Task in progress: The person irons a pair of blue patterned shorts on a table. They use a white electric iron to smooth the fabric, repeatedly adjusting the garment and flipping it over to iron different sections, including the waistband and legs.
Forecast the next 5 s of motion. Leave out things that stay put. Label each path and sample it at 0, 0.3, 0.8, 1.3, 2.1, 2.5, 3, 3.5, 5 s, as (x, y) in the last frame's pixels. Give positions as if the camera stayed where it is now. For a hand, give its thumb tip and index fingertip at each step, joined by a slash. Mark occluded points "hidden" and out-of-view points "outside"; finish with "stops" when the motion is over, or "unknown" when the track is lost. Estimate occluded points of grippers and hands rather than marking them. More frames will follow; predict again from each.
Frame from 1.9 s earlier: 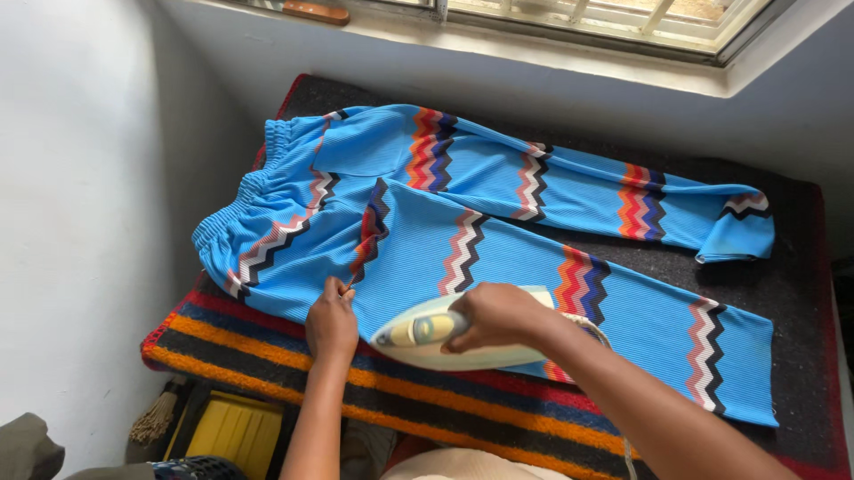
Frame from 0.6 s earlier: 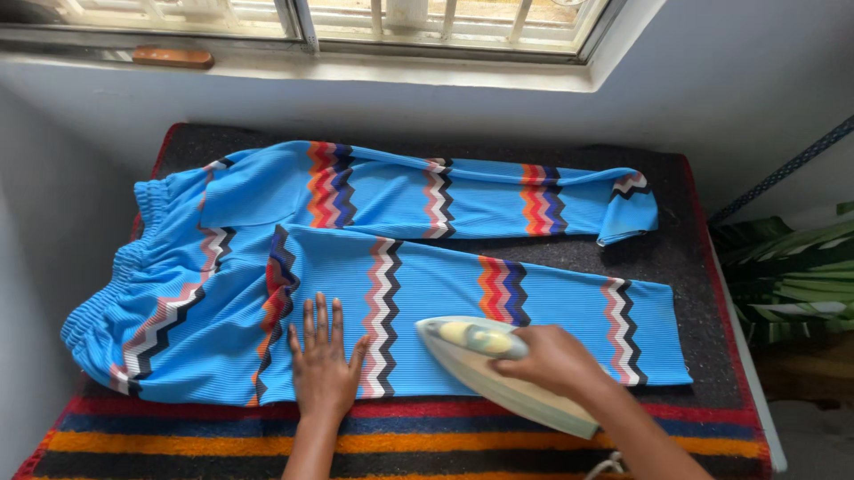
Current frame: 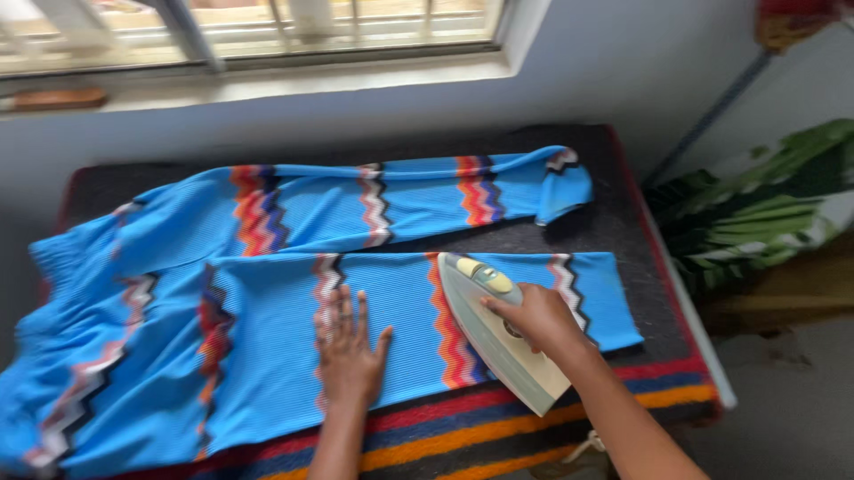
white electric iron: (504, 331) (604, 307) (667, 366) (671, 345) (559, 366) (414, 404) (464, 375) (449, 401) (706, 283)
left hand: (392, 328)/(358, 290) (391, 327)/(360, 288) (414, 337)/(388, 301) (565, 356)/(573, 312) (404, 392)/(377, 359) (262, 460)/(253, 432) (256, 452)/(245, 435) (254, 448)/(233, 436) (435, 350)/(424, 324)
right hand: (481, 301)/(503, 306) (595, 266)/(612, 296) (656, 334)/(664, 343) (671, 313)/(674, 329) (546, 386)/(551, 347) (391, 442)/(405, 403) (450, 405)/(459, 371) (423, 408)/(449, 378) (809, 350)/(746, 321)

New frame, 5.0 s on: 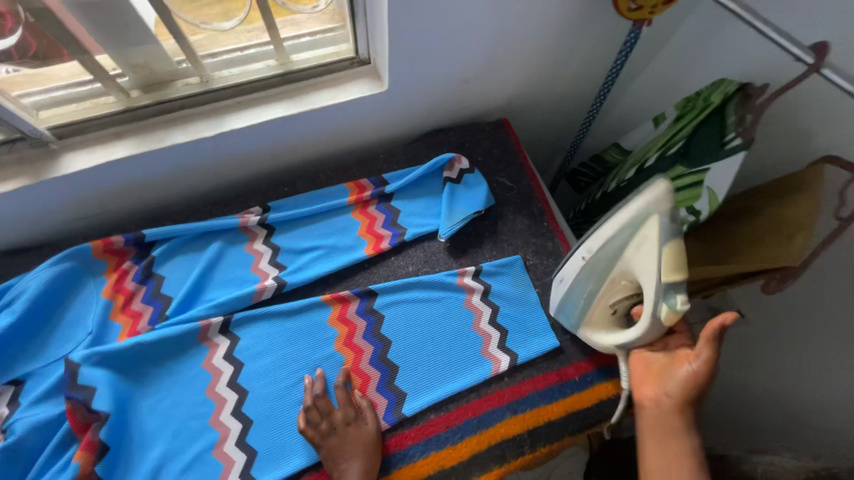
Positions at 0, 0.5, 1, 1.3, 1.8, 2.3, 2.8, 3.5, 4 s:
white electric iron: (623, 269) (636, 316) (644, 336) stops
blue zigzag-patterned pants: (233, 340) (233, 340) (233, 340) (233, 340) (224, 314) (265, 303) (240, 297) (225, 327) (229, 329)
left hand: (360, 395)/(343, 370) (367, 397)/(351, 370) (366, 392)/(358, 367) (346, 323)/(342, 296) (299, 273)/(295, 267) (241, 236)/(240, 213) (207, 213)/(197, 200) (170, 330)/(170, 310) (83, 357)/(90, 337)
right hand: (722, 326)/(664, 304) (683, 345)/(669, 322) (617, 403)/(615, 411) (469, 280)/(478, 275) (508, 172)/(517, 176) (459, 179)/(457, 161) (467, 151)/(468, 127) (456, 221)/(448, 214) (473, 238)/(460, 238)

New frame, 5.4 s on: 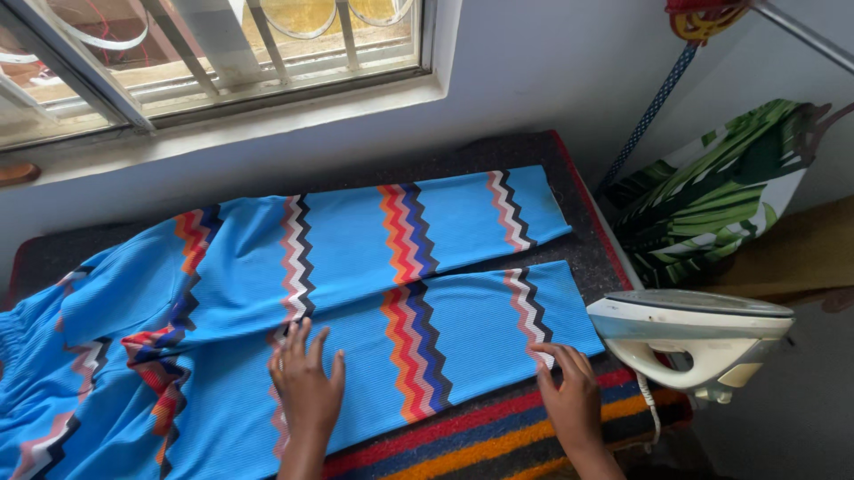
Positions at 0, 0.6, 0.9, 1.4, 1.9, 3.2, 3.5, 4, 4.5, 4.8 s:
white electric iron: (691, 339) (681, 338) (643, 265) (458, 239) (495, 232) (432, 240) (411, 205) (367, 221) (344, 223) (326, 234)
left hand: (338, 355)/(322, 331) (444, 348)/(437, 328) (429, 327)/(422, 306) (358, 267)/(324, 245) (389, 235)/(368, 206) (336, 256)/(309, 228) (301, 274)/(264, 248) (301, 272)/(265, 249) (225, 220)/(216, 204) (198, 216)/(201, 214)
right hand: (541, 366)/(537, 349) (659, 369)/(671, 361) (653, 279)/(659, 288) (435, 216)/(465, 210) (473, 193)/(503, 203) (409, 221)/(431, 202) (378, 182)/(407, 179) (330, 209)/(357, 197) (309, 217)/(337, 199) (292, 224)/(317, 204)

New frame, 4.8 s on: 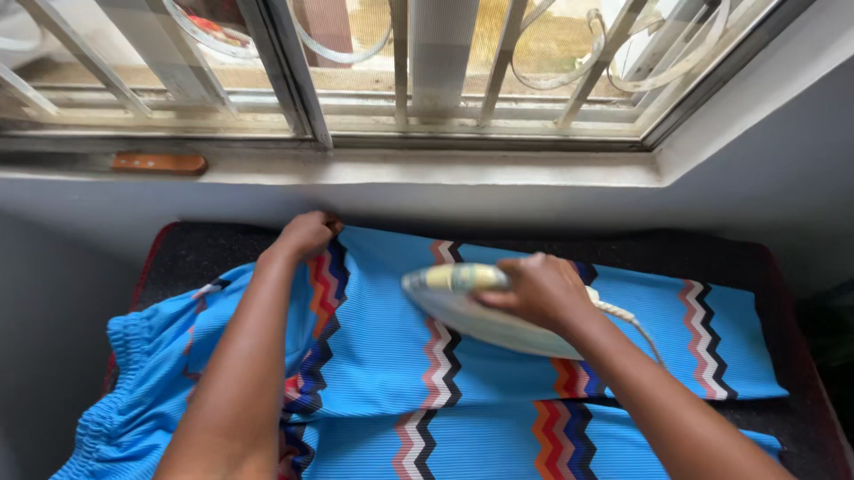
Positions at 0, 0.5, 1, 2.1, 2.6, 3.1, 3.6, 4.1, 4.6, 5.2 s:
white electric iron: (491, 307) (456, 320) (439, 346) (541, 397) (401, 421) (402, 435) (519, 450) outside (606, 428) (637, 465)
blue zigzag-patterned pants: (414, 380) (402, 393) (396, 404) (408, 407) (405, 445) (428, 393) (415, 377) (402, 384) stops
left hand: (341, 225)/(343, 222) (307, 350)/(289, 342) (291, 357)/(279, 362) (337, 446)/(323, 430) (317, 451)/(298, 438) (278, 422)/(271, 409) (273, 413)/(267, 400) (378, 431)/(352, 396) (477, 438)/(454, 387) (472, 442)/(445, 394)
right hand: (474, 300)/(497, 274) (440, 324)/(458, 295) (417, 365)/(431, 328) (516, 400)/(534, 371) (355, 416)/(402, 395) (352, 410)/(398, 402) (495, 403)/(533, 415) outside (594, 380)/(617, 381) (625, 424)/(648, 419)

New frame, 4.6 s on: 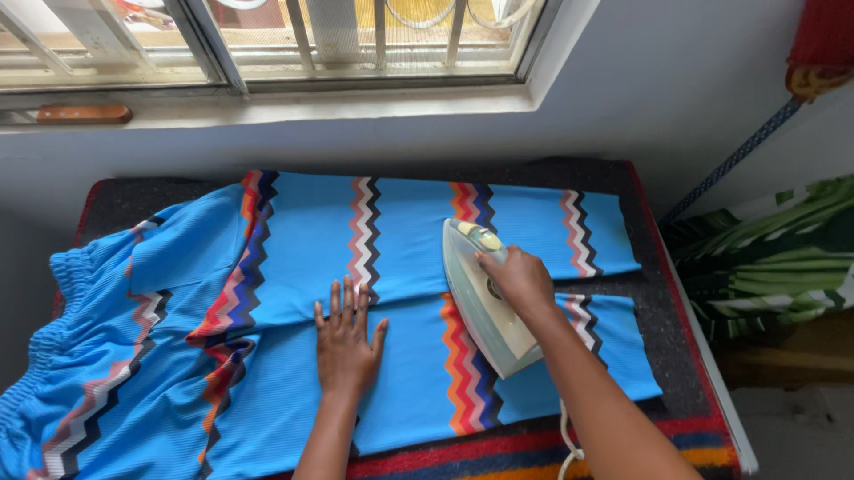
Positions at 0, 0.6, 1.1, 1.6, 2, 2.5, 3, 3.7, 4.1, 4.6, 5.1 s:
white electric iron: (491, 296) (518, 317) (560, 351) (512, 231) (517, 229) (558, 227) (622, 229) (646, 236) (668, 267) (691, 338) (704, 328)
left hand: (385, 320)/(361, 283) (383, 326)/(355, 291) (415, 283)/(394, 254) (413, 284)/(392, 253) (410, 285)/(390, 253) (424, 239)/(397, 210) (432, 246)/(405, 209) (431, 247)/(404, 214) (430, 249)/(403, 217) (428, 249)/(401, 218) (449, 279)/(427, 235)
right hand: (474, 256)/(499, 260) (500, 285)/(525, 285) (529, 319)/(547, 315) (490, 209)/(514, 205) (493, 204)/(516, 200) (537, 201)/(559, 204) (605, 194)/(625, 221) (626, 204)/(646, 238) (649, 235)/(671, 268) (687, 322)/(698, 353) (683, 295)/(717, 283)

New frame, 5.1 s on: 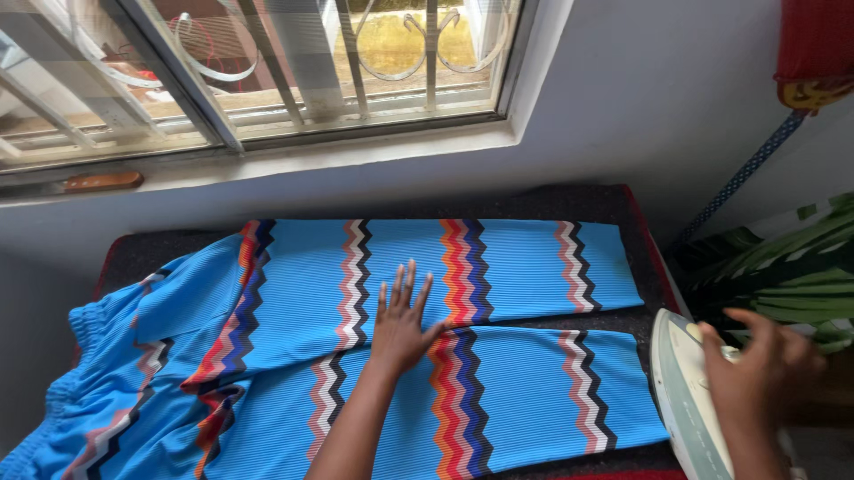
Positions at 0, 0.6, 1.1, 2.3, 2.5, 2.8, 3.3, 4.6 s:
blue zigzag-patterned pants: (334, 349) (339, 337) (347, 346) (335, 346) (335, 336) (334, 327) (348, 344) (408, 348)
left hand: (446, 320)/(425, 276) (422, 321)/(425, 290) (481, 298)/(482, 256) (189, 290)/(179, 275) (151, 290)/(140, 274) (141, 260)/(131, 256) (198, 339)/(180, 326) outside/(454, 466)
right hand: (697, 338)/(733, 325) (579, 252)/(624, 242) (628, 201)/(641, 201) (333, 227)/(335, 224) (292, 224)/(296, 216) (303, 224)/(305, 216) (376, 324)/(377, 309) (477, 351)/(483, 337)

